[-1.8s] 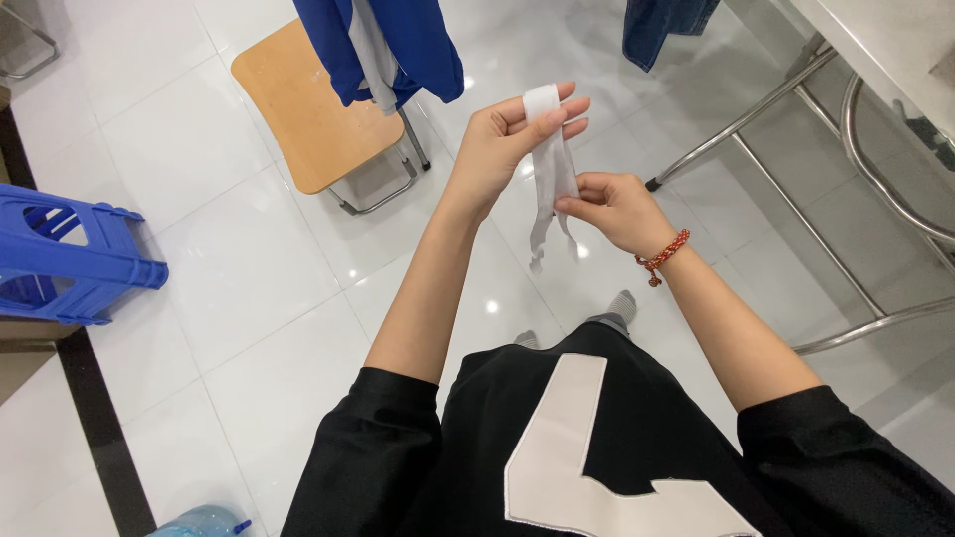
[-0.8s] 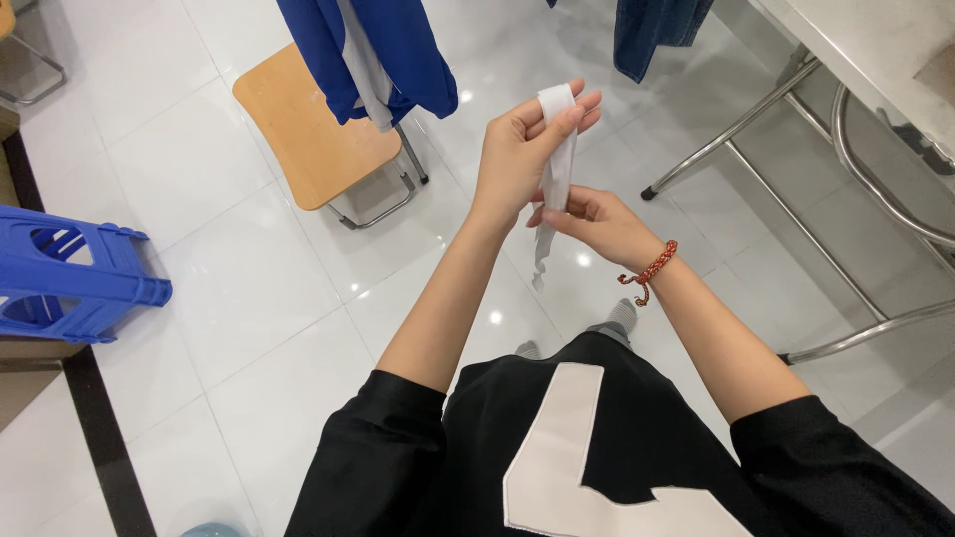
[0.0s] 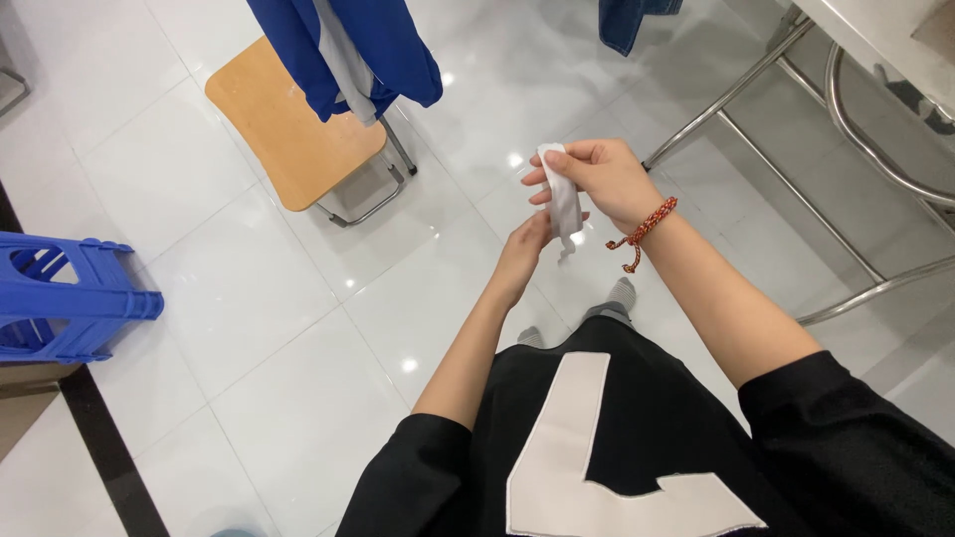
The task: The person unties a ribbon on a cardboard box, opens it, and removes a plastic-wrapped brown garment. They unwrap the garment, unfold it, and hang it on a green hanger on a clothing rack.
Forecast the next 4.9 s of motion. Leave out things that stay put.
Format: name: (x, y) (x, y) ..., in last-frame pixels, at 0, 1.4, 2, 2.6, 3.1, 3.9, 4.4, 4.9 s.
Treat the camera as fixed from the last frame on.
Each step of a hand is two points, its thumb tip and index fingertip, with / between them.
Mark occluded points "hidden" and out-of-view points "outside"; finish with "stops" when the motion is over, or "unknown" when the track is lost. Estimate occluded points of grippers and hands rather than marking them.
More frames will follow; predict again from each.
white ribbon: (563, 197) (723, 45) outside outside outside stops
left hand: (545, 207)/(563, 198) (684, 82)/(684, 68) outside outside outside outside (932, 56)/(905, 50) outside
right hand: (541, 157)/(530, 163) (761, 7)/(763, 18) outside outside outside outside outside outside

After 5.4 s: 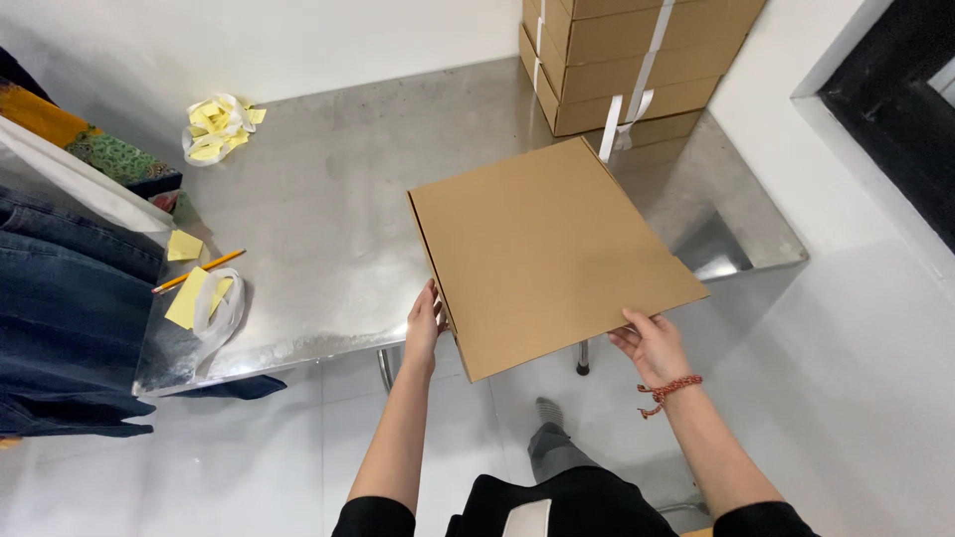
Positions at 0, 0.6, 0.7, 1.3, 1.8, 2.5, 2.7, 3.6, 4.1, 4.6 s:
flat cardboard box with hinged lid: (549, 257) (546, 203) (538, 196) (537, 217) stops
clear plastic zip bag: hidden (530, 181) (530, 181) (524, 207) (531, 215) (530, 194) (528, 195) (535, 230) (533, 243) (530, 268)
brown garment: hidden (530, 177) (530, 177) (524, 207) (529, 218) (523, 200) (523, 201) (526, 225) (538, 235) (538, 235)
left hand: (429, 286)/(435, 280) (439, 273)/(428, 245) (434, 268)/(425, 240) (468, 253)/(470, 232) (459, 249)/(456, 227) (446, 228)/(442, 206) (443, 216)/(432, 200) (441, 218)/(432, 218) (441, 221)/(445, 216) (515, 327)/(537, 338)
right hand: (626, 306)/(628, 307) (607, 82)/(612, 69) (594, 56)/(611, 29) (584, 221)/(584, 183) (605, 228)/(582, 207) (606, 190)/(595, 168) (603, 183)/(603, 162) (631, 221)/(634, 214) (621, 270)/(630, 244) (617, 275)/(658, 253)

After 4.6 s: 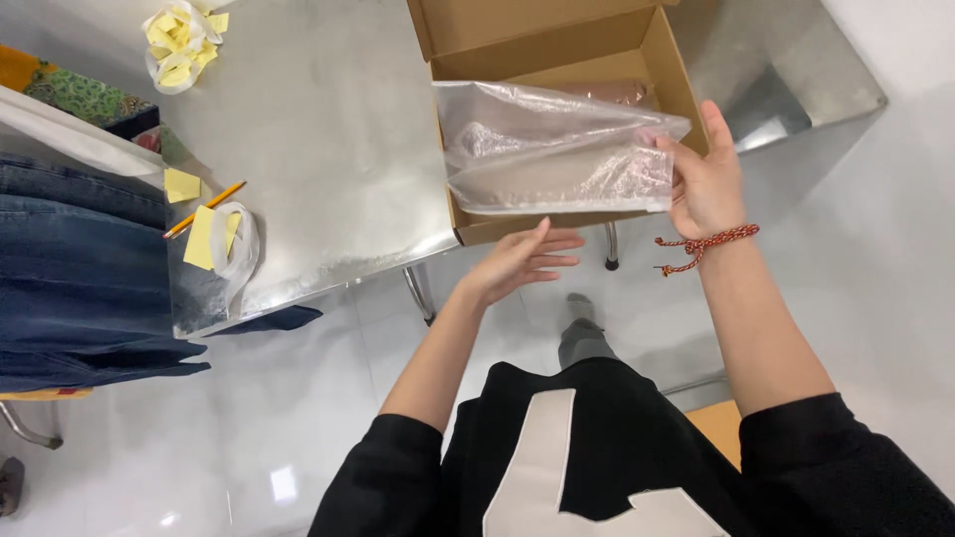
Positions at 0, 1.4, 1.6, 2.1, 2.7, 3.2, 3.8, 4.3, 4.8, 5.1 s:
clear plastic zip bag: (555, 149) (559, 240) (563, 244) (558, 271) (550, 257) (554, 262) (566, 269) (575, 272) (591, 248) (595, 253)
left hand: (546, 215)/(570, 226) (536, 340)/(530, 335) (555, 349)/(539, 327) (679, 363)/(669, 367) (680, 365)/(670, 380) (682, 361)/(680, 386) (591, 348)/(590, 371) (460, 361)/(461, 391) (599, 344)/(584, 320) (668, 332)/(667, 307)
right hand: (659, 141)/(706, 110) (660, 330)/(660, 336) (666, 331)/(668, 338) (693, 348)/(695, 358) (682, 346)/(674, 362) (697, 348)/(679, 369) (727, 326)/(724, 356) (738, 291)/(758, 330) (783, 284)/(797, 333) (811, 265)/(808, 301)

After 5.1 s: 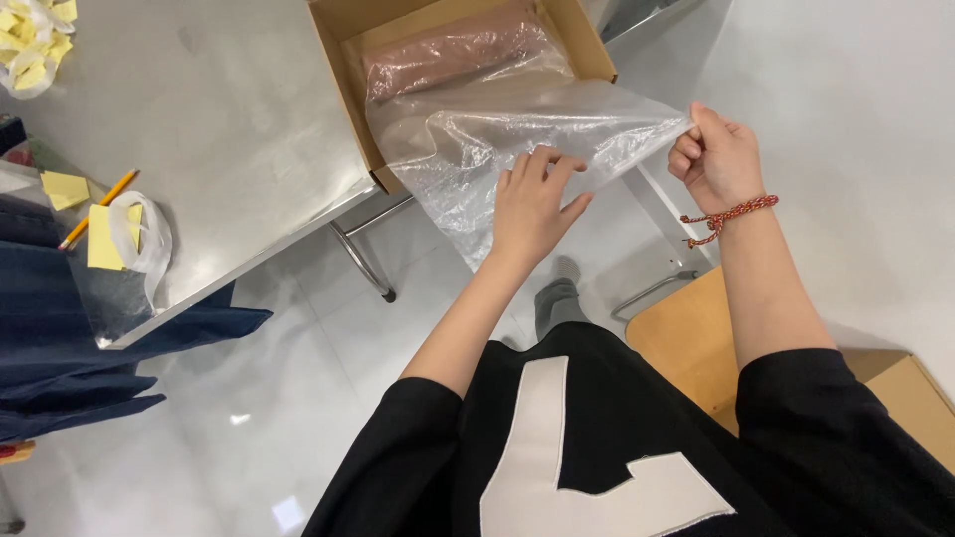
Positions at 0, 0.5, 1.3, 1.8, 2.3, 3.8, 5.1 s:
clear plastic zip bag: (504, 142) (521, 116) (522, 124) (525, 117) (532, 90) (522, 132) (459, 65)
brown garment: (454, 52) (454, 52) (454, 52) (454, 52) (454, 52) (441, 54) (313, 17)
left hand: (584, 195)/(576, 168) (595, 168)/(589, 161) (520, 198)/(519, 196) (507, 142)/(497, 142) (469, 50)/(460, 58) (336, 111)/(326, 81) outside/(290, 6)
right hand: (692, 100)/(697, 134) (733, 55)/(753, 91) (721, 99)/(725, 126) (564, 186)/(592, 133) (562, 191)/(564, 196) (459, 59)/(431, 30) (309, 26)/(267, 13)

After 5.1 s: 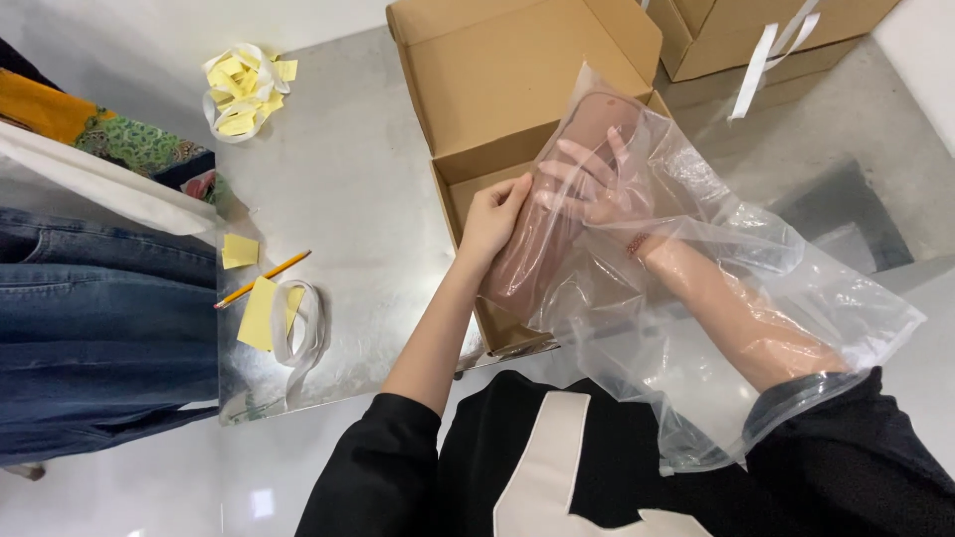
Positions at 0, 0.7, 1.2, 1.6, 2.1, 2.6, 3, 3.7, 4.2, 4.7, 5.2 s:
clear plastic zip bag: (686, 276) (673, 279) (583, 202) (523, 209) (532, 205) (516, 206) stops
brown garment: (564, 201) (569, 218) (616, 201) (760, 197) (783, 217) (851, 240) outside outside outside outside outside
left hand: (533, 177)/(542, 181) (489, 175)/(498, 181) (401, 166)/(414, 171) (352, 189)/(370, 188) (394, 196)/(357, 177) (445, 213)/(394, 187) (573, 278)/(543, 246) (833, 485)/(781, 429) (842, 497)/(764, 435) (895, 533)/(822, 480) outside/(782, 451)
right hand: (557, 208)/(529, 197) (554, 226)/(542, 215) (625, 208)/(614, 185) (784, 230)/(778, 171) (802, 244)/(827, 206) (841, 266)/(881, 236) (924, 342)/outside (847, 479)/(817, 436) (871, 476)/(912, 442) (794, 470)/(764, 461) (842, 479)/(816, 459)

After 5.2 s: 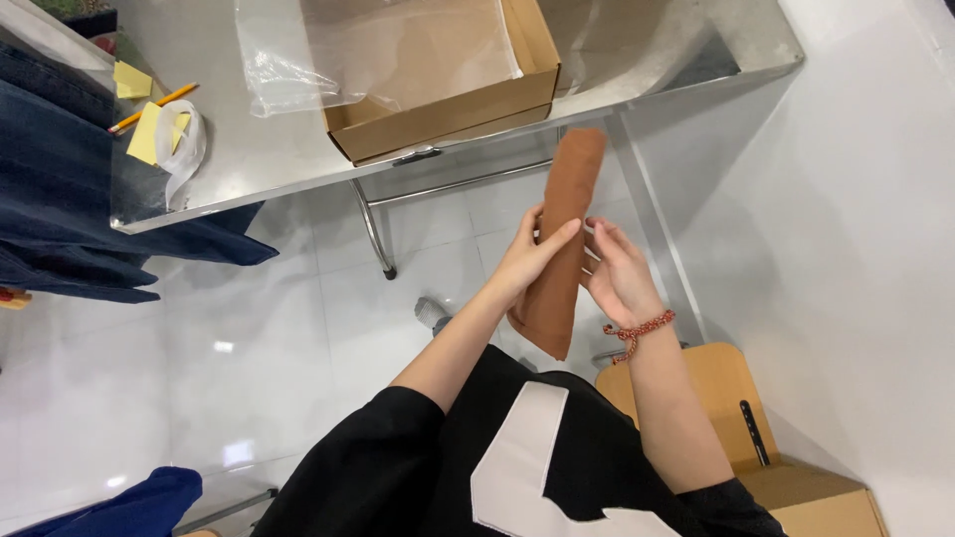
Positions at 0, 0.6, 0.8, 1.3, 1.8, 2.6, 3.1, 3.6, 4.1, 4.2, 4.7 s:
brown garment: (561, 246) (565, 236) (564, 227) (559, 226) (556, 215) (457, 240) (287, 296) (61, 342) (16, 337) (16, 335) (10, 324)
left hand: (586, 223)/(550, 204) (551, 195)/(555, 193) (569, 193)/(551, 188) (563, 183)/(566, 195) (574, 170)/(580, 196) (461, 236)/(440, 214) (257, 307)/(259, 310) outside outside outside outside
right hand: (597, 225)/(586, 219) (610, 203)/(588, 200) (581, 218)/(594, 197) (584, 225)/(600, 190) (577, 214)/(576, 193) (449, 229)/(452, 211) (282, 262)/(279, 253) outside outside outside outside

